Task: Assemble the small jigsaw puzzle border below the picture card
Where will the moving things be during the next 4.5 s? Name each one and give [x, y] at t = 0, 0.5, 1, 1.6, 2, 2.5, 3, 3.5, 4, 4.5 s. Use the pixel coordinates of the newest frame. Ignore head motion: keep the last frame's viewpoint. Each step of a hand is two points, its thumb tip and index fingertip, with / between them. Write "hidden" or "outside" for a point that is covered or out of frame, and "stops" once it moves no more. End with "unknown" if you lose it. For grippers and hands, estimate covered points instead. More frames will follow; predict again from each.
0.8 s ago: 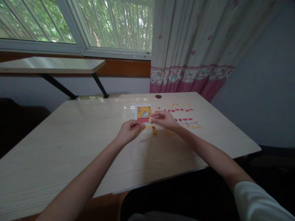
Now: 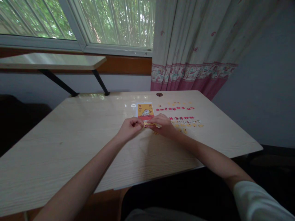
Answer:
yellow puzzle piece with red mark: [145, 125] [146, 123] [140, 131] stops
left hand: [143, 125]/[142, 127] [135, 119]/[135, 120] [136, 125]/[138, 126] [138, 127]/[138, 125] stops
right hand: [148, 127]/[147, 125] [148, 125]/[148, 124] [142, 131]/[142, 130] [141, 133]/[142, 130] [142, 133]/[141, 132] [144, 137]/[141, 134] [145, 136]/[143, 133] [155, 132]/[154, 126] [166, 113]/[165, 113] [163, 106]/[164, 107]

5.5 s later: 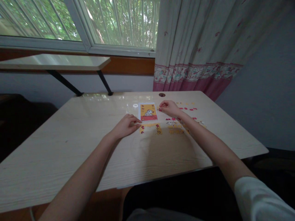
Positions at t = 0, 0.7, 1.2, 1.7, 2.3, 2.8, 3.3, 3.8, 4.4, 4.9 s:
red and yellow puzzle piece: [158, 109] [150, 125] [151, 126] [150, 127] [147, 131] [143, 136] [143, 135] [154, 123] [167, 105] [167, 105]
left hand: [140, 125]/[141, 124] [147, 124]/[145, 125] [149, 125]/[147, 127] [145, 129]/[146, 127] [142, 133]/[143, 131] [136, 131]/[138, 128] stops
right hand: [160, 109]/[159, 108] [153, 125]/[153, 124] [153, 125]/[154, 125] [151, 126]/[153, 126] [149, 131]/[150, 131] [145, 136]/[145, 136] [145, 135]/[145, 135] [156, 122]/[157, 123] [168, 105]/[169, 106] [182, 103]/[182, 104]

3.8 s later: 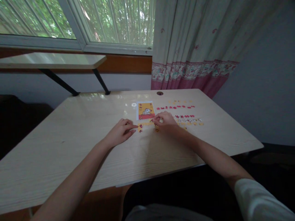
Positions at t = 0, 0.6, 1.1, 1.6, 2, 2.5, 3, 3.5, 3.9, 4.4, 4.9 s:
red and yellow puzzle piece: [152, 121] [164, 104] stops
yellow puzzle piece with dark curved outline: hidden hidden hidden [177, 101] [176, 101] [163, 107] [146, 128] [144, 128] [144, 129] [142, 127] [142, 128]
left hand: [134, 131]/[138, 128] [133, 131]/[138, 128] [134, 131]/[138, 127] [133, 130]/[137, 128] [134, 130]/[137, 128] [135, 129]/[138, 127] [144, 131]/[144, 132] [143, 128]/[142, 130] [142, 129]/[141, 131] [140, 128]/[140, 130] [139, 128]/[140, 130]
right hand: [154, 121]/[155, 121] [166, 103]/[167, 104] [180, 101]/[180, 102] [176, 102]/[176, 101] [177, 103]/[176, 102] [163, 107]/[165, 107] [147, 129]/[147, 127] [147, 130]/[145, 125] [146, 131]/[144, 129] [144, 130]/[145, 127] [144, 131]/[146, 130]

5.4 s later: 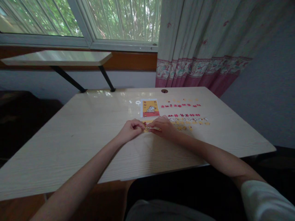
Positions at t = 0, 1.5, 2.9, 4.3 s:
yellow puzzle piece with dark curved outline: [147, 128] [149, 125] [154, 121] [150, 136]
left hand: [143, 129]/[144, 130] [148, 129]/[148, 129] [143, 122]/[143, 122] [136, 122]/[138, 122]
right hand: [149, 130]/[148, 128] [151, 128]/[151, 124] [156, 123]/[157, 120] [152, 134]/[151, 133]

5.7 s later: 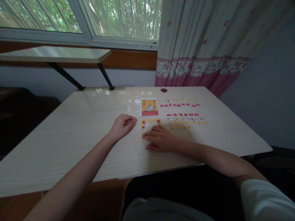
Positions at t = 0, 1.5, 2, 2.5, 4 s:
small yellow puzzle piece: hidden [183, 98] [183, 98] [184, 99] [143, 126]
left hand: [134, 121]/[135, 122] [134, 121]/[135, 122] [134, 121]/[135, 122] [134, 121]/[135, 122] [141, 126]/[141, 127]
right hand: [146, 149]/[143, 139] [185, 99]/[182, 99] [185, 101]/[182, 99] [184, 101]/[183, 100] [147, 125]/[146, 125]

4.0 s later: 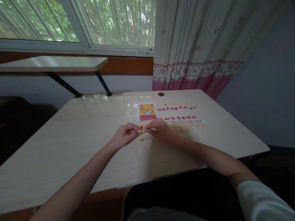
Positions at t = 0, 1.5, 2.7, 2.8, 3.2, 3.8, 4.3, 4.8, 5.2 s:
left hand: [139, 132]/[139, 133] [139, 133]/[139, 129] [138, 133]/[137, 132] [138, 133]/[136, 133] [138, 137]/[139, 137] [138, 137]/[139, 138] [138, 137]/[139, 138] [140, 140]/[140, 139] [140, 142]/[141, 142]
right hand: [145, 130]/[145, 130] [144, 135]/[144, 135] [147, 137]/[144, 136] [148, 137]/[144, 135] [143, 143]/[144, 140] [143, 141]/[145, 139] [144, 141]/[144, 138] [144, 140]/[145, 136] [151, 141]/[148, 140]

